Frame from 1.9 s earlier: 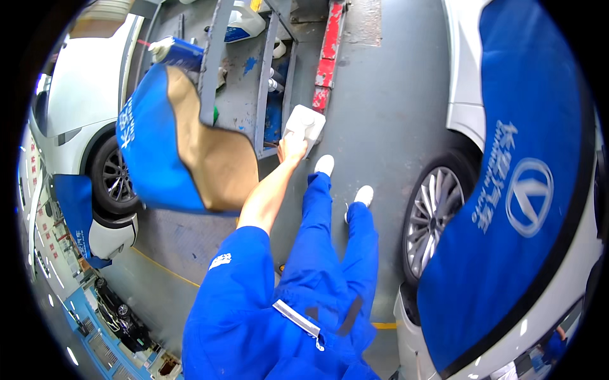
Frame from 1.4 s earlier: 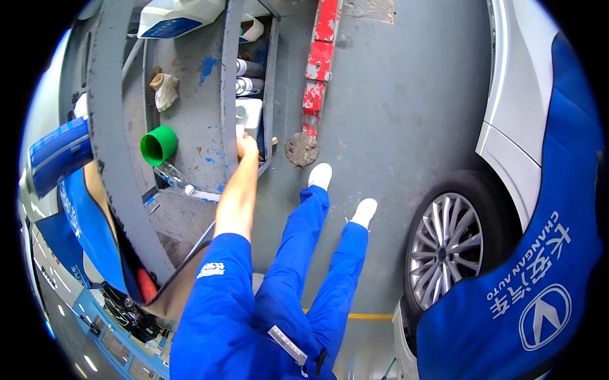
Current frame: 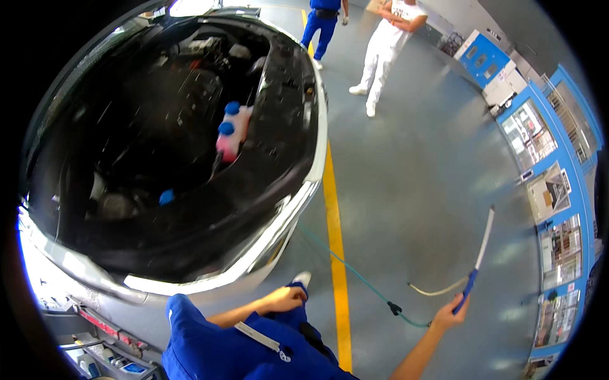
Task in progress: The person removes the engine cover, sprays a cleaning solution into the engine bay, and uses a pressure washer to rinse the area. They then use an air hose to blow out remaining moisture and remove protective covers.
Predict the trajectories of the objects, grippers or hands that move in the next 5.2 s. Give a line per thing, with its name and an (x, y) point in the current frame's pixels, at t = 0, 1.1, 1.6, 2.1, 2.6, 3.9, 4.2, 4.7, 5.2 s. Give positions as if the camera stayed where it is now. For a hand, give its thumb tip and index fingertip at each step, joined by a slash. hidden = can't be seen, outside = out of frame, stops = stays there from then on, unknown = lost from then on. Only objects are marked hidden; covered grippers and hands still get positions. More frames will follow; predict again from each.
blue spray gun with siphon tube: (471, 280) (408, 12) outside outside (244, 11) (244, 17) (244, 17) hidden hidden
orange air blow gun: hidden hidden (208, 14) (208, 14) (208, 14) outside outside outside outside
teal air hose: (366, 283) (376, 31) (338, 9) (286, 14) (241, 15) (230, 4) (238, 4) (277, 8) (330, 23)
left hand: (299, 302)/(304, 297) (400, 48)/(398, 42) (353, 22)/(351, 18) (287, 15)/(285, 16) (237, 14)/(240, 14) (239, 2)/(237, 3) outside outside (317, 11)/(315, 12)
right hand: (465, 293)/(468, 288) (408, 27)/(413, 25) (360, 5)/(364, 3) outside (248, 15)/(246, 13) outside outside outside outside

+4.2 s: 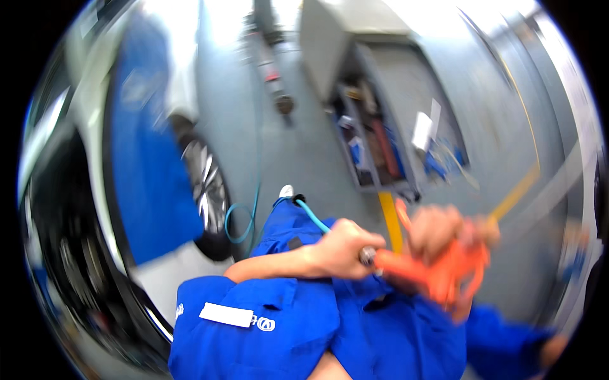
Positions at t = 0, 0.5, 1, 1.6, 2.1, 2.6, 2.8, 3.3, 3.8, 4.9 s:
orange air blow gun: (452, 269) outside outside outside outside (103, 370) (81, 356) (64, 310) (61, 330) (43, 278)
teal air hose: (312, 216) (278, 372) outside hidden hidden (107, 373) (93, 363) (79, 337) (67, 308) (36, 269)
left hand: (378, 261)/(372, 257) outside outside outside outside (102, 378)/outside (85, 362)/(87, 364) (75, 317)/(72, 313) (71, 296)/(72, 297) (39, 257)/(39, 261)
right hand: (459, 291)/(460, 240) outside outside outside outside (106, 358)/(105, 356) (99, 355)/(96, 351) (63, 312)/(63, 307) (63, 332)/(67, 335) (45, 278)/(46, 281)

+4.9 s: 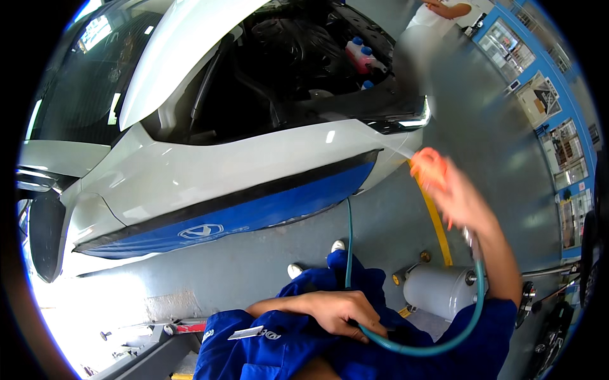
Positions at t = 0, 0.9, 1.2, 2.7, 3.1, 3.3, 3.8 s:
orange air blow gun: (430, 168) (451, 106) (478, 182) (449, 101) (435, 93) (433, 85) (419, 67)
teal air hose: (447, 346) (492, 229) (489, 267) (473, 186) (485, 167) (476, 148) (472, 113)
left hand: (367, 341)/(388, 332) (413, 247)/(411, 238) (423, 239)/(434, 228) (443, 207)/(443, 201) (471, 184)/(471, 178) (472, 169)/(472, 162) (472, 134)/(470, 127)
right hand: (428, 181)/(432, 169) (451, 119)/(453, 113) (481, 183)/(483, 175) (445, 105)/(447, 102) (435, 96)/(433, 98) (429, 89)/(428, 89) (418, 67)/(418, 69)

